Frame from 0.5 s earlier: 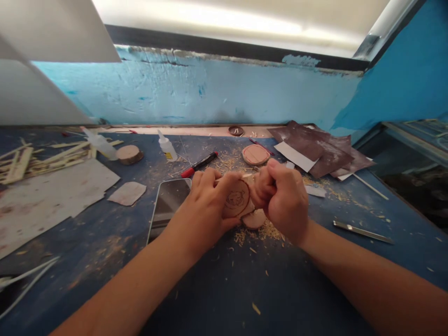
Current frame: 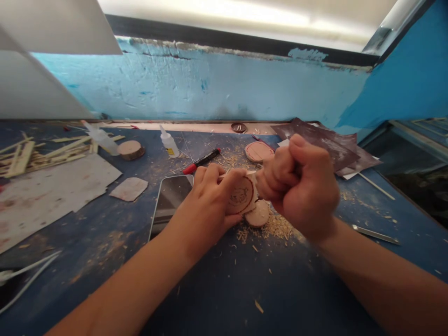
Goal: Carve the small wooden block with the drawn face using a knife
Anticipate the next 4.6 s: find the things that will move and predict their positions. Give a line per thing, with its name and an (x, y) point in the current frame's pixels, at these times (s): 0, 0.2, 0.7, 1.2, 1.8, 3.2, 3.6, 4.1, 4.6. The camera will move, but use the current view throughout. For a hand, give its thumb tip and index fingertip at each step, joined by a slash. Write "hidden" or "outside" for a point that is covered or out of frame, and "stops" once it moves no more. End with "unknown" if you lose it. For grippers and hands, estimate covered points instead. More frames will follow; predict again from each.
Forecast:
left hand: (237, 211)/(245, 183) (237, 209)/(245, 180) (236, 208)/(246, 180) (235, 210)/(243, 179) (231, 206)/(240, 178) (230, 204)/(244, 179) (226, 204)/(244, 178) stops
right hand: (274, 148)/(285, 193) (265, 150)/(277, 194) (267, 148)/(277, 191) (266, 150)/(279, 192) (274, 140)/(288, 182) (265, 149)/(279, 190) (273, 147)/(279, 192) (276, 147)/(275, 193) (262, 147)/(270, 193)

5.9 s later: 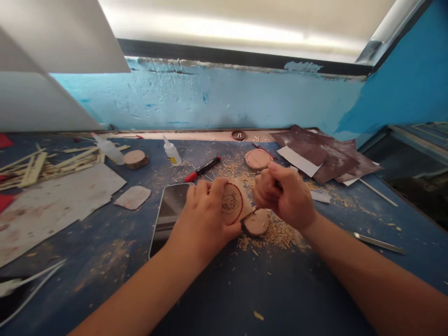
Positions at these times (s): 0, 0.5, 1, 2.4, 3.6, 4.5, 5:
wooden block with drawn face in red circle: (232, 203) (229, 202) (231, 201) (266, 222) (259, 202) (215, 163) (215, 163)
small wooden-handled carving knife: (259, 206) (270, 193) (274, 203) (252, 181) (265, 171) (249, 200) (251, 194)
plain round wood slice: (257, 222) (257, 222) (257, 222) hidden hidden (250, 215) (255, 198)
left hand: (234, 220)/(227, 186) (238, 222)/(225, 183) (239, 220)/(228, 182) (260, 212)/(252, 201) (265, 227)/(244, 186) (215, 167)/(203, 157) (214, 162)/(198, 157)
right hand: (266, 161)/(281, 196) (265, 181)/(269, 186) (272, 207)/(277, 215) (251, 183)/(249, 173) (268, 170)/(261, 169) (253, 227)/(238, 192) (249, 198)/(243, 191)

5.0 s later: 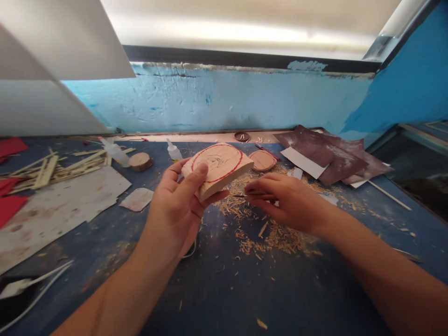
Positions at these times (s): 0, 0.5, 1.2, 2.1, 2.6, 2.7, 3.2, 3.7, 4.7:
wooden block with drawn face in red circle: (218, 166) (218, 167) (220, 169) (216, 167) (219, 168) (221, 169) (241, 189) (244, 189) (247, 189)
small wooden-handled carving knife: (255, 197) (256, 195) (261, 250) (252, 223) (249, 233) (251, 215) hidden hidden hidden
plain round wood slice: (259, 201) (254, 202) (263, 269) (243, 250) (246, 258) (245, 236) (249, 219) stops
left hand: (216, 165)/(201, 159) (217, 168)/(199, 159) (220, 169)/(202, 161) (215, 169)/(195, 160) (219, 169)/(197, 160) (221, 172)/(200, 159) (240, 189)/(226, 172) (240, 198)/(234, 177) (241, 194)/(241, 181)
right hand: (253, 201)/(246, 194) (254, 202)/(249, 196) (266, 257)/(251, 247) (248, 239)/(246, 226) (246, 250)/(247, 234) (246, 234)/(246, 223) (258, 189)/(254, 196) (262, 176)/(258, 180) (259, 208)/(250, 200)

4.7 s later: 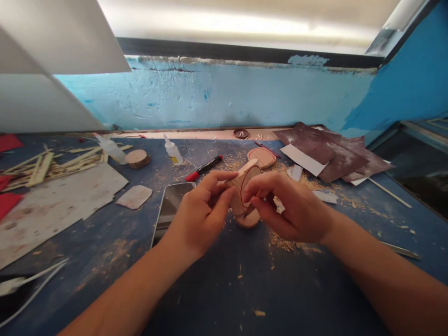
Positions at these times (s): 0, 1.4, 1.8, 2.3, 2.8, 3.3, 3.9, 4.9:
wooden block with drawn face in red circle: (246, 186) (246, 186) (240, 186) (237, 195) (232, 199) stops
small wooden-handled carving knife: hidden hidden (281, 182) (272, 195) (258, 206) hidden hidden (256, 207)
left hand: (239, 191)/(240, 179) (238, 199)/(245, 188) (227, 188)/(228, 177) (218, 184)/(222, 177) (222, 177)/(226, 180) (225, 173)/(225, 178) stops
right hand: (257, 206)/(248, 197) (247, 213)/(257, 228) (274, 173)/(277, 151) (298, 148)/(298, 184) (280, 172)/(286, 201) (279, 169)/(289, 214) (277, 155)/(283, 202) (281, 151)/(290, 195)

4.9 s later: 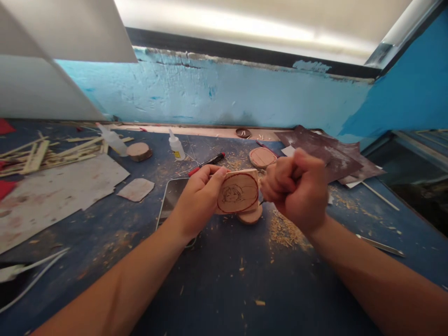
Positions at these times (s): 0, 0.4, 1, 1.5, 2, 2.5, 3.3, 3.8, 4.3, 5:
small wooden-handled carving knife: (263, 201) (264, 198) (266, 198) hidden hidden hidden (265, 199) (271, 196) (264, 202) (272, 200)
right hand: (290, 149)/(296, 191) (289, 145)/(294, 184) (297, 147)/(303, 190) (275, 160)/(284, 194) (276, 162)/(286, 196) (276, 163)/(281, 196) (297, 154)/(302, 192) (301, 143)/(309, 181) (287, 156)/(296, 191) (307, 148)/(318, 193)

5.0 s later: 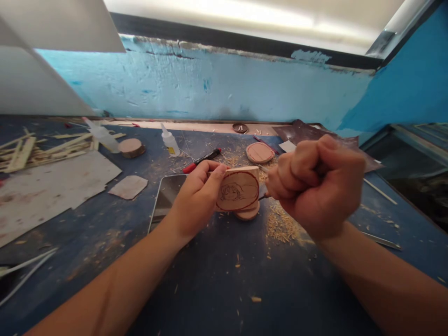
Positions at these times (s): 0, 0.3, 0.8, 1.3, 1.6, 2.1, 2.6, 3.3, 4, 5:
small wooden-handled carving knife: (267, 195) hidden hidden hidden hidden hidden (256, 196) (264, 192) (258, 196) (254, 200)
right hand: (304, 139)/(316, 187) (277, 150)/(287, 188) (282, 148)/(292, 188) (269, 156)/(275, 193) (281, 146)/(288, 188) (282, 147)/(286, 188) (287, 145)/(292, 186) (295, 143)/(303, 183) (289, 153)/(298, 189) (282, 161)/(286, 195)

